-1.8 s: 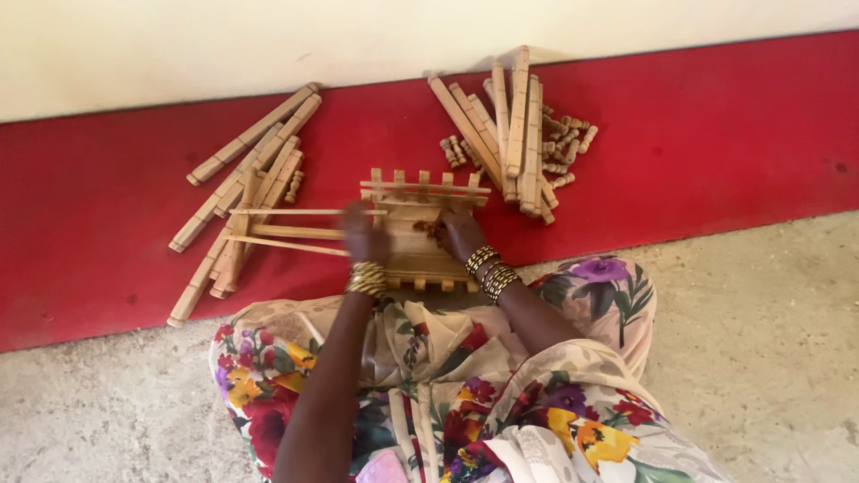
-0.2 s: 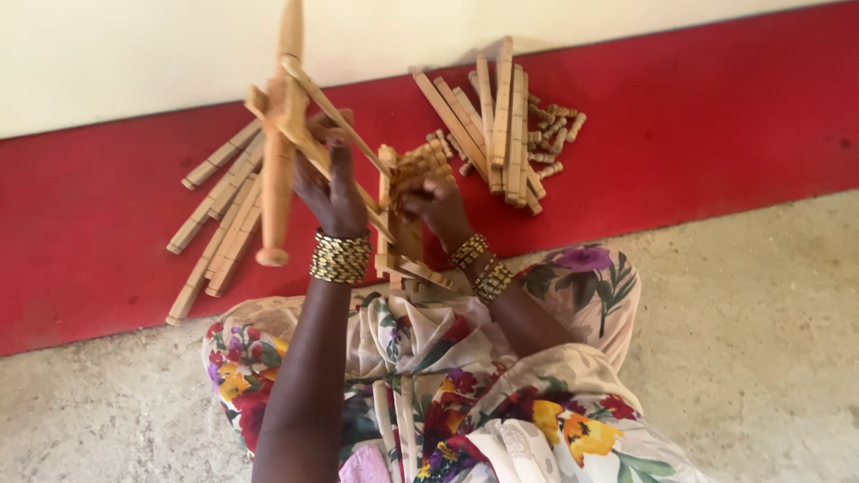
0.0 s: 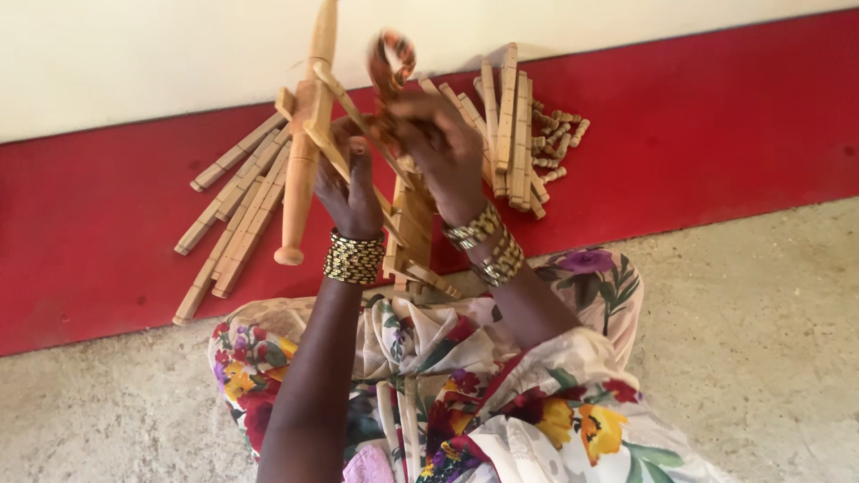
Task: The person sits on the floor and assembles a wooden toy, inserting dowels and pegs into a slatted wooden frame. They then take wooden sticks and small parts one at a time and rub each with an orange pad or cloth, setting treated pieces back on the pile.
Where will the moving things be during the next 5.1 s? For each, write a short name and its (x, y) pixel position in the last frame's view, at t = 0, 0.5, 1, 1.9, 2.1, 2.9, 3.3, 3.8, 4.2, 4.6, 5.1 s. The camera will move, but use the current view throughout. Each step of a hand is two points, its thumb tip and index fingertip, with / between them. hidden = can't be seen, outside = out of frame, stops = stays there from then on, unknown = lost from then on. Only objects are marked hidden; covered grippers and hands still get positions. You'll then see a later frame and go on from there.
wooden toy cart: (389, 199) (389, 201) (390, 202) (386, 203) (385, 200) (390, 196) (399, 184) (391, 190) (393, 188) (408, 195) (394, 191)
orange patterned cloth: (389, 81) (400, 113) (427, 204) (418, 190) (421, 192) (403, 163) (395, 103) (399, 202) (413, 217) (380, 96) (351, 126)
left hand: (361, 141)/(352, 129) (356, 138)/(355, 126) (365, 135)/(359, 120) (352, 134)/(349, 126) (355, 131)/(352, 120) (365, 136)/(361, 123) (382, 142)/(376, 122) (356, 146)/(347, 123) (362, 132)/(351, 104) (393, 138)/(374, 106) (381, 120)/(383, 107)
right hand: (402, 148)/(398, 134) (403, 145)/(404, 133) (432, 208)/(424, 201) (418, 182)/(420, 174) (410, 186)/(415, 173) (381, 137)/(388, 123) (387, 120)/(388, 98) (388, 206)/(396, 196) (391, 222)/(398, 212) (391, 140)/(384, 117) (377, 150)/(353, 117)

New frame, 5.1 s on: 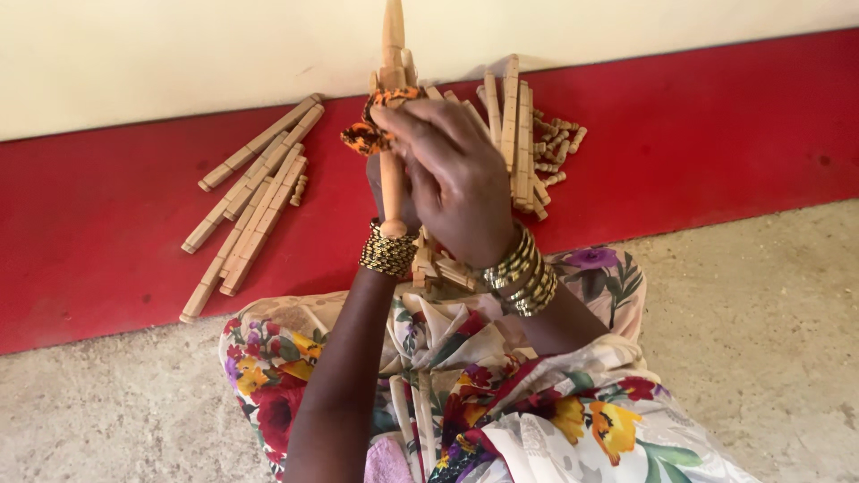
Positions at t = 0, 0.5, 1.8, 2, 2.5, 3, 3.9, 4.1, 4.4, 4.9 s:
wooden toy cart: (409, 188) (405, 202) (427, 197) (423, 200) (398, 207) (361, 219) (390, 239) stops
orange patterned cloth: (377, 121) (367, 153) (426, 22) (416, 80) (403, 141) (406, 222) (429, 244) (435, 240) (430, 233) (424, 239)
left hand: (398, 119)/(401, 106) (419, 150)/(401, 117) (435, 186)/(413, 149) (423, 178)/(401, 138) (386, 156)/(362, 130) (343, 207)/(337, 199) (404, 246)/(382, 231) (418, 253)/(404, 237) (429, 240)/(428, 232) (436, 251)/(424, 223)
right hand: (399, 144)/(381, 111) (387, 179)/(369, 171) (449, 55)/(422, 21) (428, 86)/(418, 53) (402, 157)/(403, 153) (408, 209)/(396, 203) (435, 239)/(432, 238) (440, 230)/(438, 229) (421, 237)/(417, 212) (424, 233)/(422, 223)

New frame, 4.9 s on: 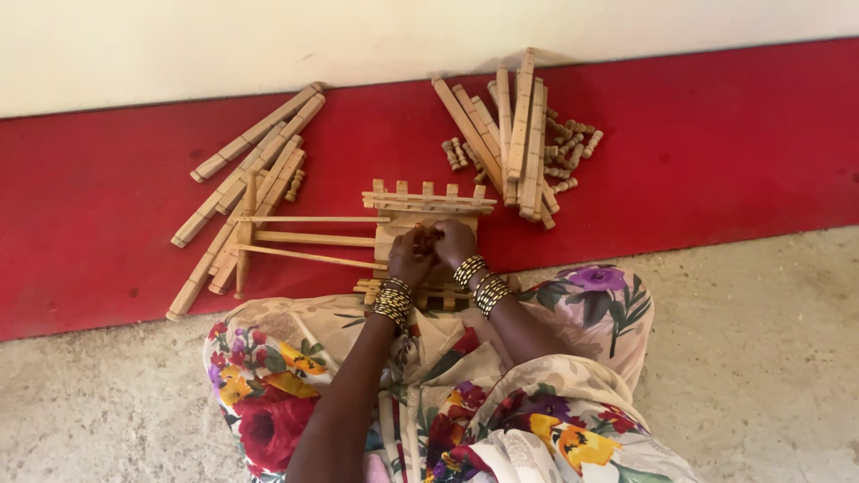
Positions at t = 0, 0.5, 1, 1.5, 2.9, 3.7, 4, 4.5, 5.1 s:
orange patterned cloth: (424, 237) (410, 238) (395, 232) (426, 216) (436, 232) hidden hidden (427, 242) (375, 230)
left hand: (436, 250)/(425, 221) (413, 241)/(409, 226) (391, 235)/(388, 220) (407, 239)/(404, 214) (445, 244)/(444, 233) (441, 269)/(440, 254) (436, 277)/(432, 266) (436, 263)/(436, 255) (383, 227)/(364, 220)
right hand: (424, 232)/(422, 222) (414, 238)/(403, 227) (392, 236)/(385, 225) (425, 217)/(424, 221) (428, 229)/(413, 216) stops

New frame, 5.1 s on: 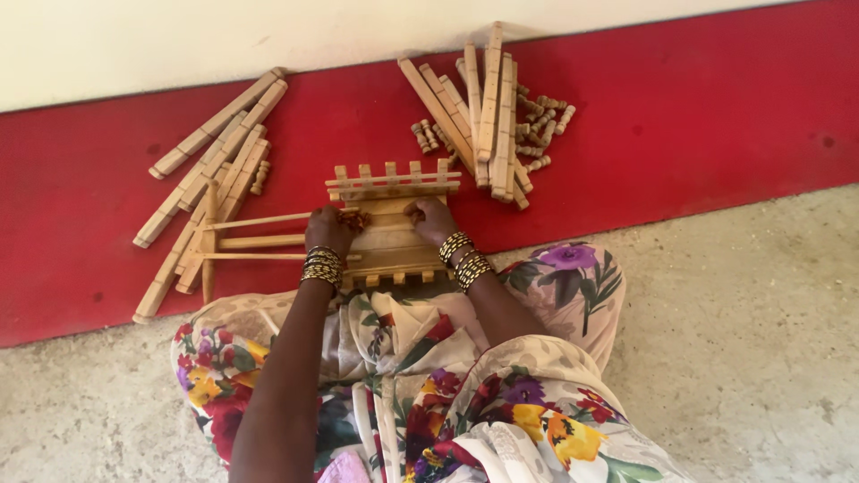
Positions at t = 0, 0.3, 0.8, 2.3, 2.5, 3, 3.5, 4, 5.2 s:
wooden toy cart: (360, 233) (362, 232) (362, 230) (361, 231) (363, 232) (363, 231) (362, 231) (361, 232) (314, 213)
orange patterned cloth: (352, 220) (405, 205) (403, 216) (393, 227) (422, 207) (415, 234) (397, 239) (439, 211) (418, 181)
left hand: (360, 217)/(340, 210) (406, 198)/(404, 188) (407, 216)/(395, 210) (401, 218)/(387, 211) (402, 230)/(392, 216) (379, 235)/(376, 217) (395, 237)/(383, 223) (449, 281)/(440, 261) (355, 260)/(339, 254)
right hand: (404, 213)/(394, 206) (406, 211)/(394, 195) (402, 221)/(392, 193) (393, 221)/(379, 202) (414, 215)/(413, 212) (410, 233)/(412, 225) (408, 226)/(404, 221) (429, 208)/(432, 209) (427, 177)/(424, 154)

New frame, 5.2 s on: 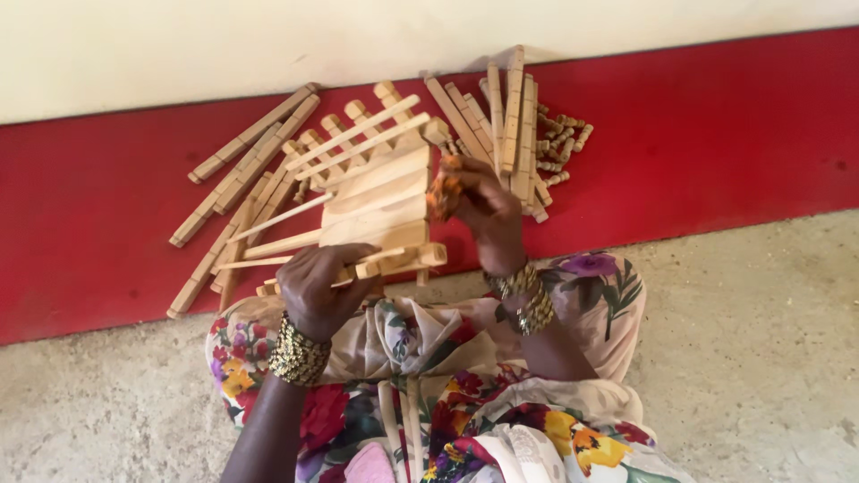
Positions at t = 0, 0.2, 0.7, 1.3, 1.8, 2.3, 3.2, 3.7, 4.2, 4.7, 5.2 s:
wooden toy cart: (346, 217) (342, 228) (311, 238) (303, 242) (328, 221) (353, 241) (356, 248) (356, 246) (377, 196) (481, 128) (539, 141)
orange patterned cloth: (444, 190) (431, 180) (409, 236) (411, 205) (448, 198) (456, 206) (438, 236) (445, 240) hidden hidden hidden
left hand: (383, 264)/(368, 257) (380, 283)/(362, 272) (335, 295)/(323, 284) (332, 298)/(316, 284) (382, 245)/(376, 244) (445, 252)/(431, 250) (302, 248)/(290, 282) (314, 262)/(296, 258) (345, 216)/(331, 202) (465, 167)/(450, 140) (531, 170)/(505, 141)
right hand: (452, 187)/(450, 165) (448, 183)/(442, 164) (417, 224)/(403, 216) (415, 199)/(403, 194) (452, 206)/(446, 195) (452, 209)/(444, 198) (424, 245)/(426, 238) (424, 243)/(423, 229) (452, 208)/(463, 187) (553, 163)/(553, 147) (601, 170)/(600, 164)

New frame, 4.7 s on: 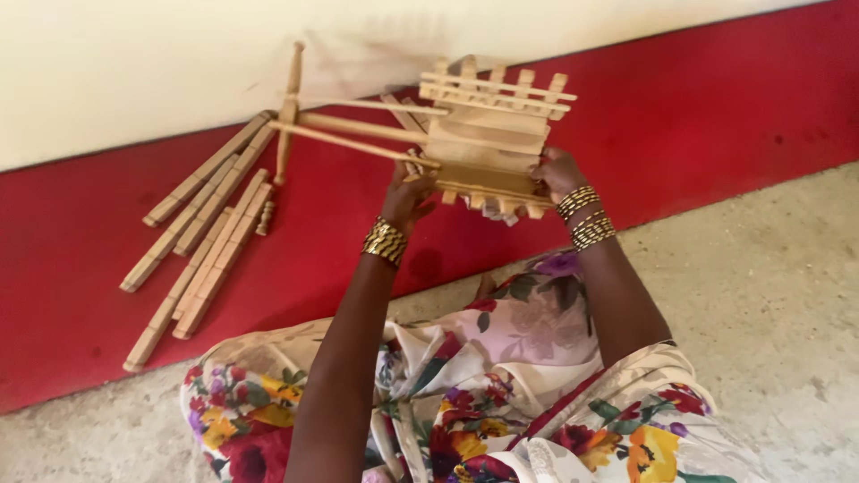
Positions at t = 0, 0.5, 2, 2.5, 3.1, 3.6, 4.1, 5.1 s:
wooden toy cart: (443, 140) (502, 147) (534, 152) stops
orange patterned cloth: hidden hidden (418, 224) (403, 233) hidden hidden hidden hidden
grooved wooden stick: (224, 260) (224, 260) (224, 260) (333, 244) (338, 241) (321, 247) (322, 249) (394, 253)
grooved wooden stick: (219, 244) (219, 244) (219, 244) (337, 227) (343, 213) stops
small turned wooden peg: (264, 219) (264, 219) (264, 219) (370, 251) hidden hidden hidden (431, 202)
left hand: (433, 179)/(414, 154) (497, 175)/(469, 149) (257, 264)/(220, 259) (318, 256)/(315, 234) (325, 254)/(318, 237) (310, 258)/(302, 246) (317, 262)/(305, 246) (389, 261)/(384, 249)
right hand: (518, 167)/(516, 150) (565, 167)/(563, 162) (410, 222)/(393, 216) (388, 231)/(374, 224) (444, 275)/(445, 260) (455, 298)/(455, 287) (451, 296)/(449, 285) (388, 219)/(390, 223)

